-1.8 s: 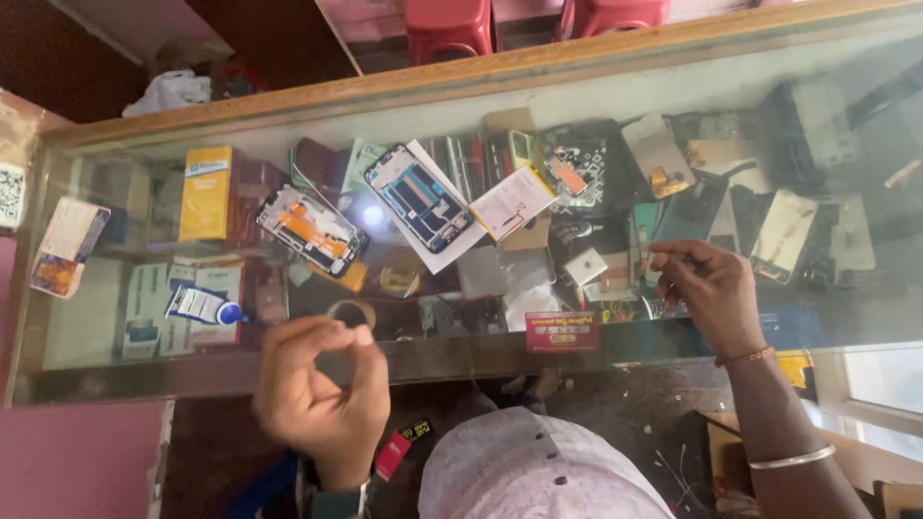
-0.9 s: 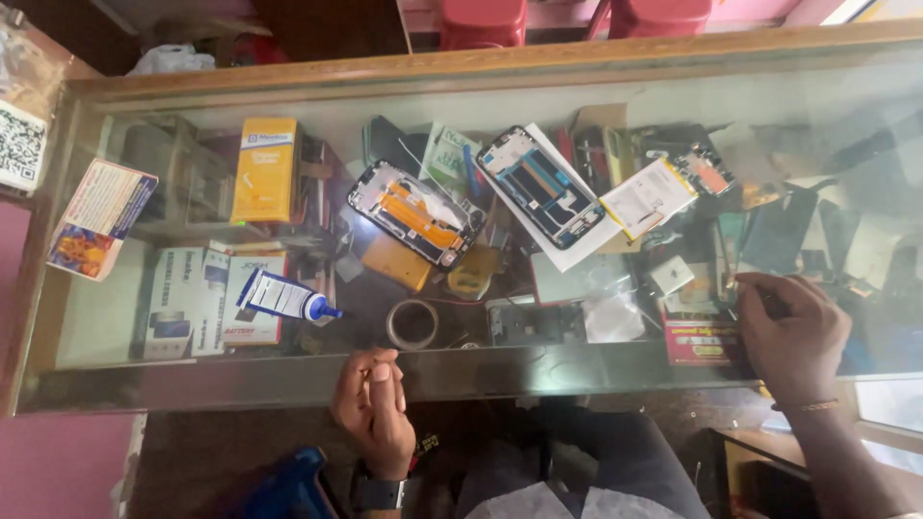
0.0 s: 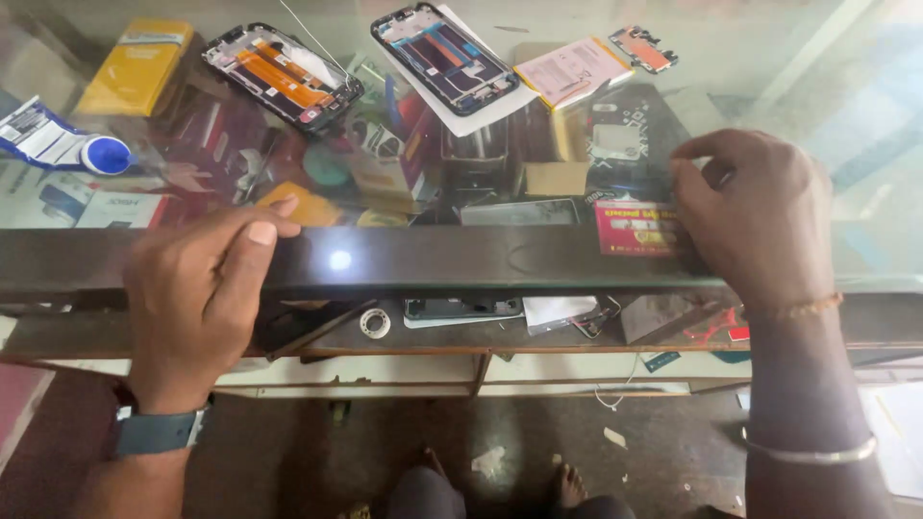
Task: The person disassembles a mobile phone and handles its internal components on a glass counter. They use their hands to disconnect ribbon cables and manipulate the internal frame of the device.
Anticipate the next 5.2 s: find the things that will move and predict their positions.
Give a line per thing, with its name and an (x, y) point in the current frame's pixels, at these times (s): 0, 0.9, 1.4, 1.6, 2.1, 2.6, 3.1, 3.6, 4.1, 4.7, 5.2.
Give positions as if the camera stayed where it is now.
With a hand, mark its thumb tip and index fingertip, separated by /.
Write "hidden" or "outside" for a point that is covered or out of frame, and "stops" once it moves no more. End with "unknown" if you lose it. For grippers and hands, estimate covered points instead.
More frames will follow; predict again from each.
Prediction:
white screw tray with red edge: (519, 213) (519, 213) (519, 213) (519, 213) (519, 213) (519, 213) (520, 228) (500, 256) (474, 283) (423, 338) (421, 341)
small clear plastic bag with white contents: (560, 310) (560, 310) (560, 310) (560, 310) (560, 310) (560, 310) (560, 310) (553, 252) (556, 259) (580, 207) hidden
left hand: (263, 217)/(283, 220) (302, 328)/(304, 280) (307, 406)/(313, 378) (393, 307)/(392, 290) (423, 225)/(416, 226) (448, 241)/(435, 245) (500, 254)/(496, 257) (470, 305)/(471, 305) (429, 338)/(429, 337) (380, 406)/(377, 399) (374, 409)/(373, 398)
right hand: (681, 165)/(683, 157) (736, 256)/(717, 234) (787, 306)/(763, 284) (779, 299)/(764, 278) (766, 292)/(751, 271) (772, 301)/(755, 280) (769, 300)/(754, 273) (548, 316)/(580, 265) (590, 335)/(581, 313) (608, 248)/(607, 236) (544, 208)/(548, 183)

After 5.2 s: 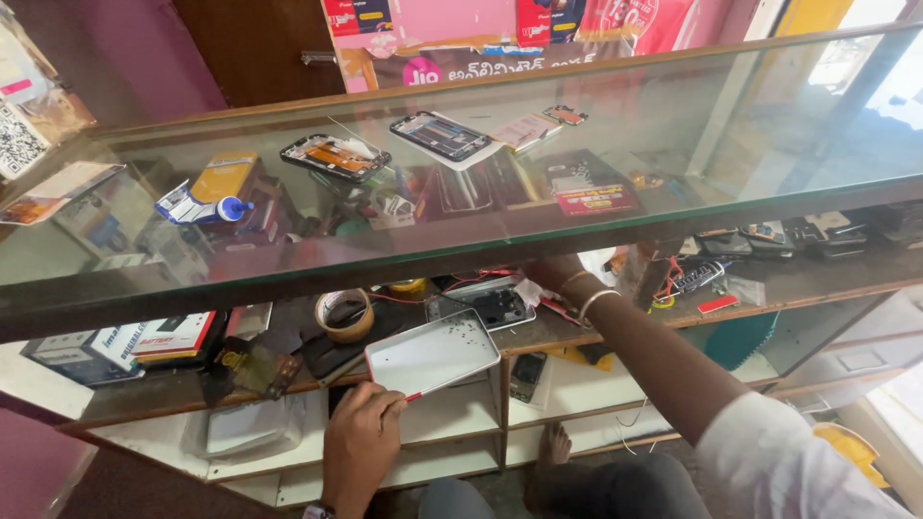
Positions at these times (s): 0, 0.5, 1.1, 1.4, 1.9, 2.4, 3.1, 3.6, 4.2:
white screw tray with red edge: (433, 355) (430, 355) (431, 353) (424, 355) (421, 327) (484, 297) (484, 267) (484, 249) (484, 249)
left hand: (399, 405)/(397, 400) (391, 396)/(390, 391) (396, 399)/(398, 389) (392, 400)/(392, 393) (393, 360)/(392, 358) (466, 274)/(458, 262) (614, 320)/(589, 252) (449, 130)/(448, 134) (319, 87)/(327, 90)
right hand: (513, 254)/(511, 236) (506, 255)/(508, 241) (511, 248)/(514, 238) (513, 248)/(517, 241) (514, 248)/(519, 245) (582, 270)/(590, 275) (637, 318)/(635, 316) (542, 171)/(541, 160) (400, 139)/(403, 138)

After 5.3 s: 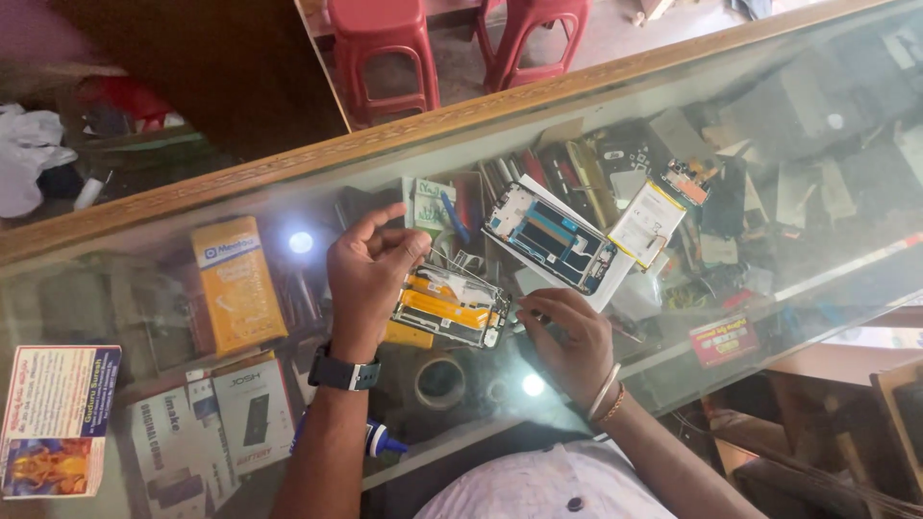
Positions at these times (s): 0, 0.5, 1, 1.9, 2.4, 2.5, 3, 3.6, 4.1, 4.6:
left hand: (423, 237)/(406, 207) (426, 228)/(412, 206) (423, 230)/(408, 205) (411, 232)/(394, 197) stops
right hand: (526, 318)/(525, 303) (508, 313)/(507, 301) (499, 302)/(502, 298) (521, 295)/(525, 291) (520, 306)/(519, 295) (518, 312)/(516, 301) (518, 294)/(520, 280) (529, 302)/(520, 284) (525, 303)/(517, 290) (526, 293)/(519, 286)

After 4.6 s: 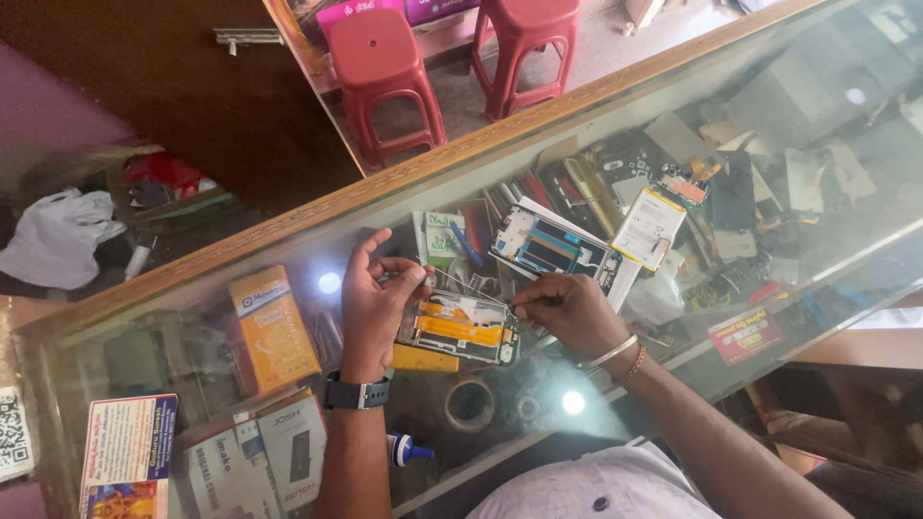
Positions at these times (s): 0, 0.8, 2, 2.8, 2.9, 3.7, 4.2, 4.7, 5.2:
thin white antenna cable: (470, 288) (465, 296) (458, 303) hidden hidden hidden hidden hidden hidden
left hand: (419, 270)/(389, 232) (412, 267)/(375, 225) (466, 300)/(442, 227) (614, 369)/(592, 333) (631, 367)/(613, 333) (541, 240)/(515, 214) (528, 270)/(501, 244) (419, 319)/(396, 296) (446, 322)/(428, 301)
right hand: (523, 310)/(516, 304) (510, 321)/(511, 310) (494, 326)/(483, 301) (725, 355)/(715, 345) (735, 345)/(723, 339) (685, 183)/(678, 177) (672, 208)/(662, 199) (693, 216)/(692, 207) (655, 230)/(651, 221)

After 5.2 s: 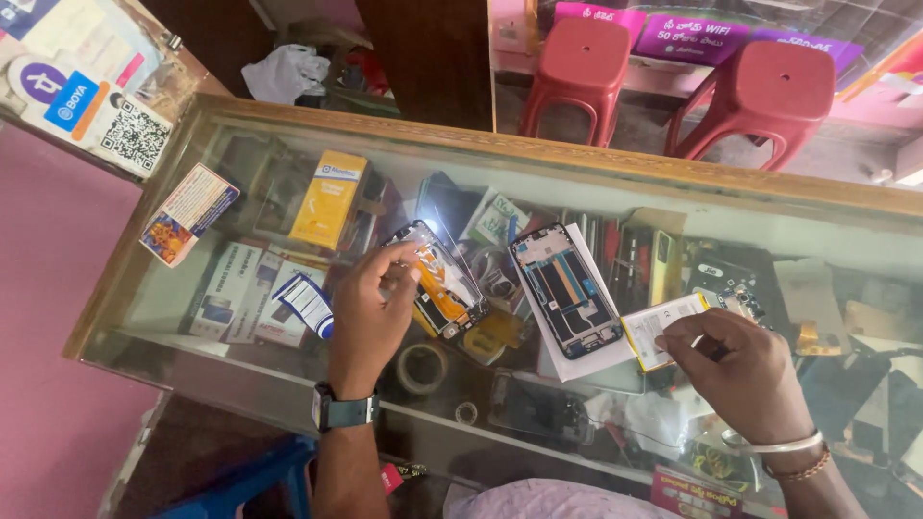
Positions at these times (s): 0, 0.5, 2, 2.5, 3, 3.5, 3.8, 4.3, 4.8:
phone frame with orange ribbon cables: (437, 283) (444, 290) (430, 270) (430, 270) (432, 273) (428, 267) (427, 267) (475, 282) (475, 282)
thin white antenna cable: hidden (447, 227) hidden hidden hidden hidden hidden (397, 306) hidden
left hand: (415, 272)/(416, 246) (466, 267)/(445, 248) (492, 286)/(482, 287) (490, 283)/(482, 283) (492, 282)/(484, 284) (493, 280)/(485, 280) (493, 277)/(480, 281) (412, 341)/(393, 353) (490, 310)/(476, 307)
right hand: (671, 344)/(675, 333) (673, 348)/(675, 338) (647, 348)/(649, 341) (500, 349)/(524, 302) (485, 340)/(500, 303) (485, 337)/(501, 310) (484, 336)/(503, 301) (519, 337)/(543, 283) (788, 379)/(799, 371)

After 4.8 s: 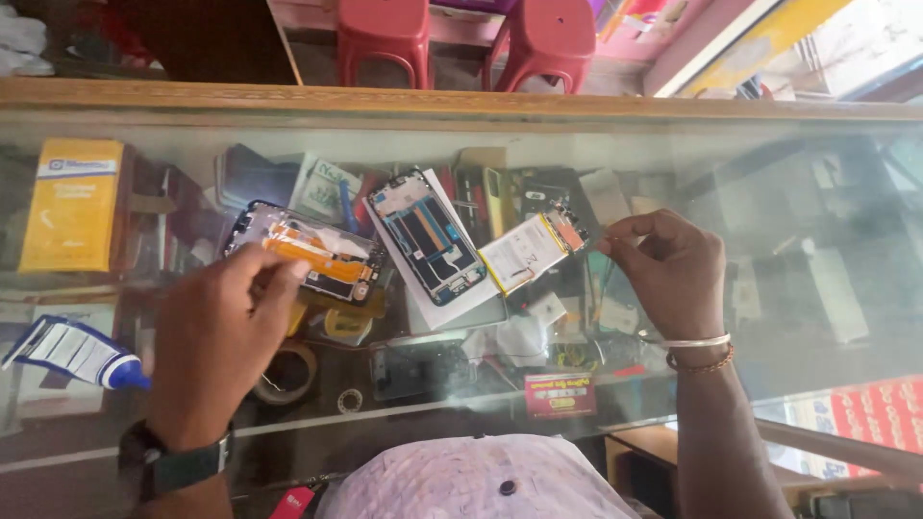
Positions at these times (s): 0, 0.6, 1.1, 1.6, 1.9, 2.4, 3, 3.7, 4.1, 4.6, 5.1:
phone frame with orange ribbon cables: (310, 254) (310, 254) (314, 234) (280, 227) (267, 230) (272, 229) (315, 234) stops
phone frame with blue adhesive strips: (425, 236) (425, 236) (425, 236) (425, 236) (425, 236) (425, 236) (425, 236) (424, 231) (412, 224) (425, 251) (446, 305)
thin white antenna cable: hidden hidden (234, 327) (182, 340) (168, 346) (204, 345) (260, 334) stops
left hand: (301, 265)/(287, 267) (422, 181)/(426, 156) (250, 172)/(246, 132) (207, 220)/(188, 176) (195, 211)/(174, 164) (220, 218)/(200, 188) (237, 238)/(213, 205) (402, 240)/(464, 210) (422, 260)/(444, 182) (465, 226)/(431, 163) (452, 242)/(441, 193)
right hand: (605, 243)/(612, 233) (591, 244)/(591, 231) (575, 228)/(577, 222) (522, 228)/(521, 215) (496, 239)/(495, 222) (510, 251)/(508, 237) (484, 271)/(478, 261) (555, 266)/(550, 257) (542, 222)/(537, 213) (472, 193)/(474, 189) (474, 164)/(480, 165)

